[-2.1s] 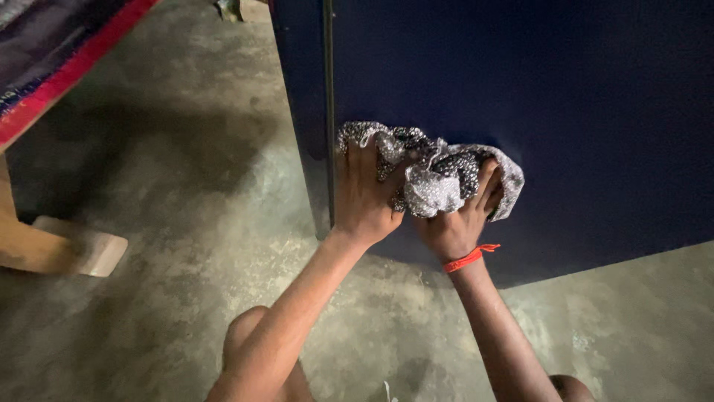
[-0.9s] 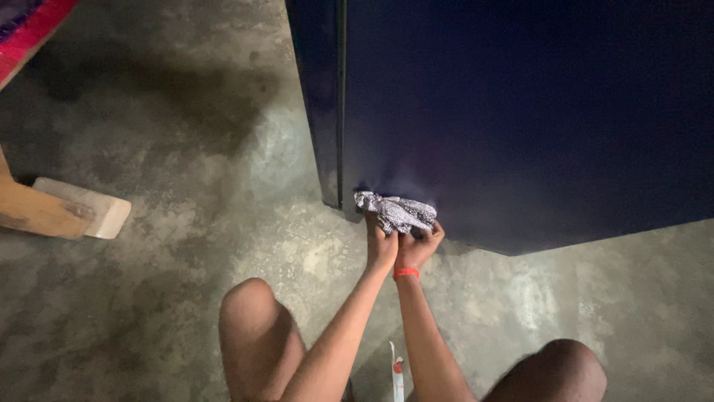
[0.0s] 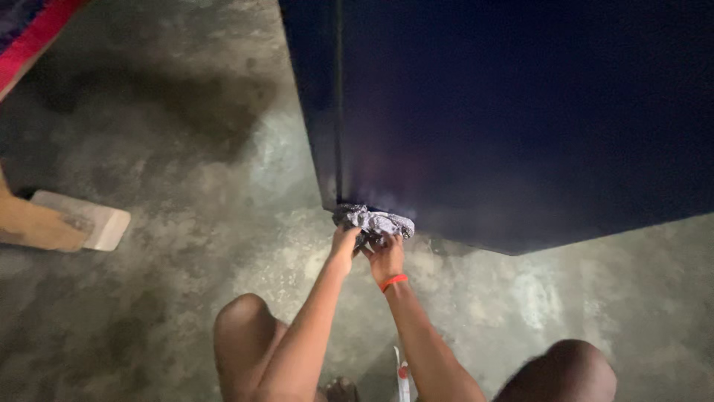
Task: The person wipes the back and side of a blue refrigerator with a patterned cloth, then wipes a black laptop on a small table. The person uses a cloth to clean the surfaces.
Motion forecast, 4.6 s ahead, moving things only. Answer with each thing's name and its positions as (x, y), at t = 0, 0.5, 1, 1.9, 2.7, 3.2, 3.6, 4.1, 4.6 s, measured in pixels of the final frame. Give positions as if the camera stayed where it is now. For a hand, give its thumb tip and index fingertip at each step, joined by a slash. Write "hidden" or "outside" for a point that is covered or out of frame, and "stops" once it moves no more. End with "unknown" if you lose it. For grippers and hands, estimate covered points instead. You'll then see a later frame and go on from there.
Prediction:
black-and-white patterned cloth: (374, 223) (379, 205) (431, 187) (474, 228) (615, 227) (669, 206) (677, 135) outside outside
left hand: (359, 226)/(356, 219) (362, 203)/(340, 198) (416, 187)/(382, 178) (458, 233)/(442, 222) (547, 236)/(545, 220) (552, 217)/(542, 194) (530, 162)/(506, 130) (480, 2)/outside outside
right hand: (387, 232)/(386, 227) (390, 217)/(393, 209) (449, 204)/(450, 198) (491, 233)/(491, 230) (615, 228)/(619, 226) (644, 207)/(690, 195) (603, 153)/(676, 134) (545, 21)/outside outside

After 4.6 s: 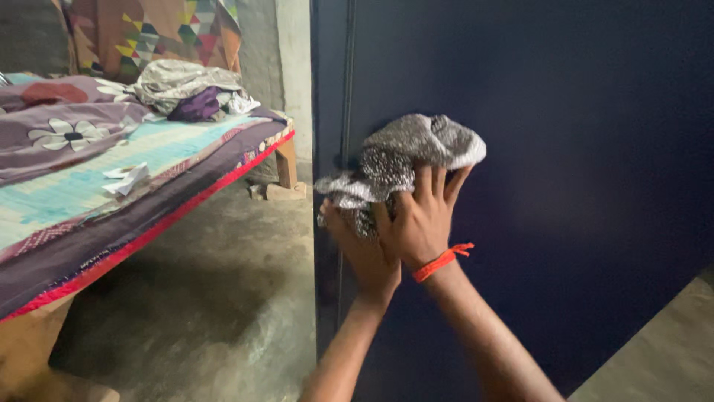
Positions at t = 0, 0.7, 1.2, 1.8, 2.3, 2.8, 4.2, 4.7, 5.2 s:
black-and-white patterned cloth: (399, 165) outside outside outside (632, 18) (627, 50) (427, 75) (499, 78) (601, 89)
left hand: (394, 224)/(354, 199) (368, 81)/(335, 29) (395, 23)/outside (552, 34)/outside (590, 60)/(638, 12) (566, 100)/(612, 39) (411, 131)/(393, 85) (473, 135)/(466, 85) (556, 137)/(579, 83)
right hand: (377, 201)/(396, 186) (361, 69)/(362, 52) (407, 11)/(418, 1) (526, 44)/(562, 14) (580, 75)/(611, 56) (548, 108)/(617, 57) (402, 146)/(423, 109) (460, 151)/(488, 106) (534, 151)/(583, 108)

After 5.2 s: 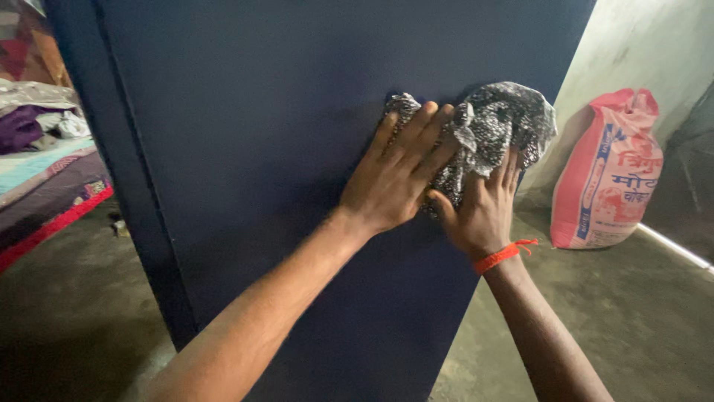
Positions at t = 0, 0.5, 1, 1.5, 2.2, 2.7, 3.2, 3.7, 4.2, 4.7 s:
black-and-white patterned cloth: (482, 136) (519, 217) (486, 273) (373, 254) (239, 219) (343, 265) (416, 273) (406, 275) (363, 302) outside
left hand: (443, 183)/(458, 131) (480, 261)/(510, 211) (443, 310)/(472, 271) (336, 284)/(349, 251) (223, 253)/(213, 221) (313, 292)/(315, 262) (381, 281)/(393, 263) (383, 275)/(396, 264) (342, 311)/(358, 304) outside
right hand: (429, 192)/(471, 151) (458, 258)/(511, 219) (421, 312)/(474, 269) (326, 304)/(360, 250) (213, 279)/(234, 242) (322, 302)/(339, 264) (389, 305)/(410, 278) (401, 304)/(406, 288) (350, 322)/(363, 304) outside

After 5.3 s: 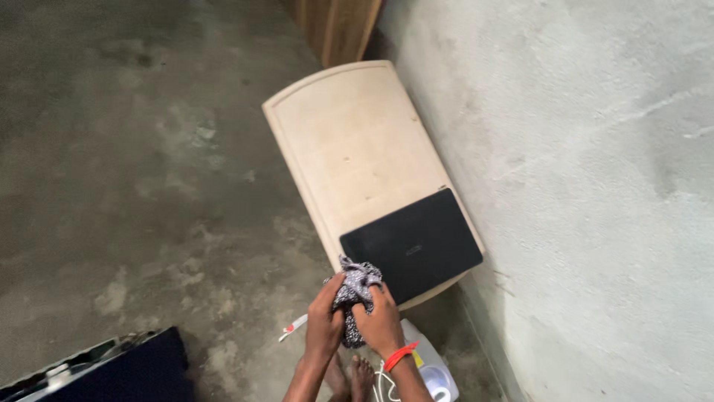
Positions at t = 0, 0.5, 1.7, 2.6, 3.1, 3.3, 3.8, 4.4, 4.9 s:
black-and-white patterned cloth: (355, 290) (422, 243) (414, 264) (422, 245) (434, 225) (424, 229) (379, 262) (431, 256) (461, 238)
left hand: (334, 306)/(340, 274) (410, 266)/(412, 243) (400, 278)/(408, 258) (407, 273)/(405, 250) (422, 251)/(418, 237) (411, 257)/(410, 235) (368, 297)/(362, 268) (421, 284)/(417, 257) (450, 257)/(450, 231)
right hand: (359, 302)/(363, 287) (417, 267)/(436, 250) (407, 282)/(420, 272) (428, 259)/(437, 240) (435, 231)/(442, 212) (425, 237)/(426, 215) (386, 291)/(379, 268) (433, 279)/(439, 256) (461, 252)/(474, 232)

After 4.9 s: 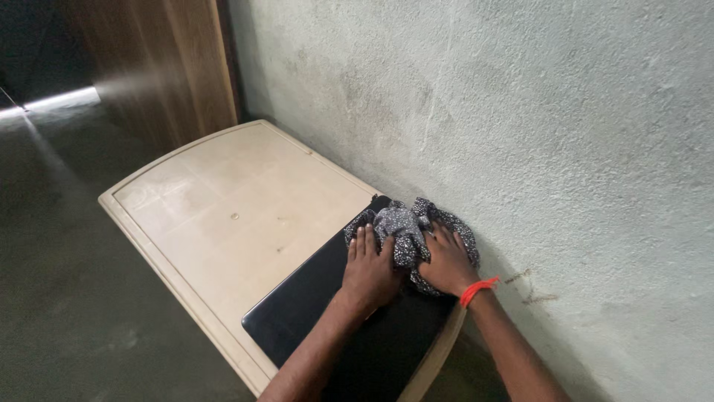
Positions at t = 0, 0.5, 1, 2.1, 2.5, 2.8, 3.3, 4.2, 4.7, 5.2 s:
black-and-white patterned cloth: (409, 239) (385, 224) (325, 319) (522, 325) (516, 329) (510, 335) (492, 324) (511, 278) (483, 244) (484, 235)
left hand: (407, 268)/(387, 233) (378, 255)/(361, 227) (326, 397)/(303, 336) (491, 397)/(490, 326) (443, 364)/(434, 313) (446, 366)/(439, 314) (447, 366)/(461, 318) outside/(401, 340) outside/(334, 381) (377, 365)/(335, 358)
right hand: (423, 263)/(425, 228) (397, 242)/(392, 214) (351, 368)/(331, 317) (527, 326)/(531, 310) (502, 329)/(527, 303) (496, 332)/(521, 305) (465, 335)/(503, 308) (501, 274)/(522, 259) (469, 250)/(487, 219) (469, 242)/(487, 216)

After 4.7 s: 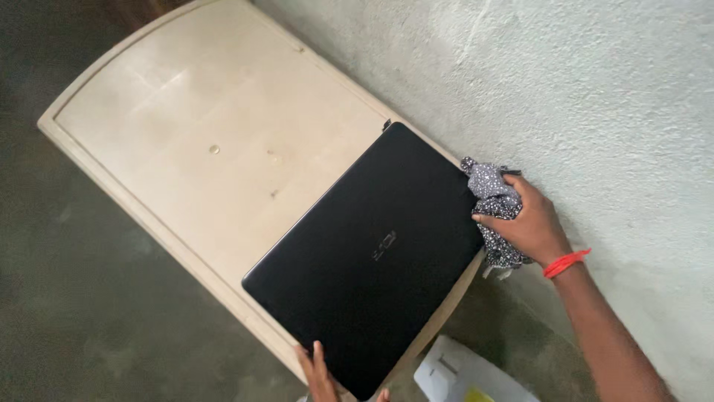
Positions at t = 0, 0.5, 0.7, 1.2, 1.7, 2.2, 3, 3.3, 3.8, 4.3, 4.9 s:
black-and-white patterned cloth: (495, 210) (498, 198) (498, 202) (521, 240) (477, 344) (476, 326) (482, 328) (452, 304) (409, 271) (405, 260) (403, 263)
black laptop: (377, 250) (377, 250) (380, 239) (389, 244) (391, 240) (394, 238) (400, 224) (401, 219) (396, 215) (375, 200) (373, 201)
left hand: (367, 371)/(319, 346) (360, 361)/(316, 343) (354, 359)/(317, 348) (337, 347)/(334, 351) (337, 356)/(330, 352) (332, 364)/(283, 336) (362, 390)/(382, 307) (355, 379)/(368, 297) (292, 343)/(322, 252) (224, 243)/(252, 197) (201, 231)/(233, 187)
right hand: (476, 217)/(506, 176) (478, 207)/(506, 170) (479, 214)/(510, 174) (517, 227)/(535, 213) (481, 343)/(497, 328) (455, 312)/(472, 294) (476, 319)/(484, 298) (442, 282)/(443, 261) (399, 304)/(406, 268) (402, 309)/(404, 267) (408, 322)/(407, 280)

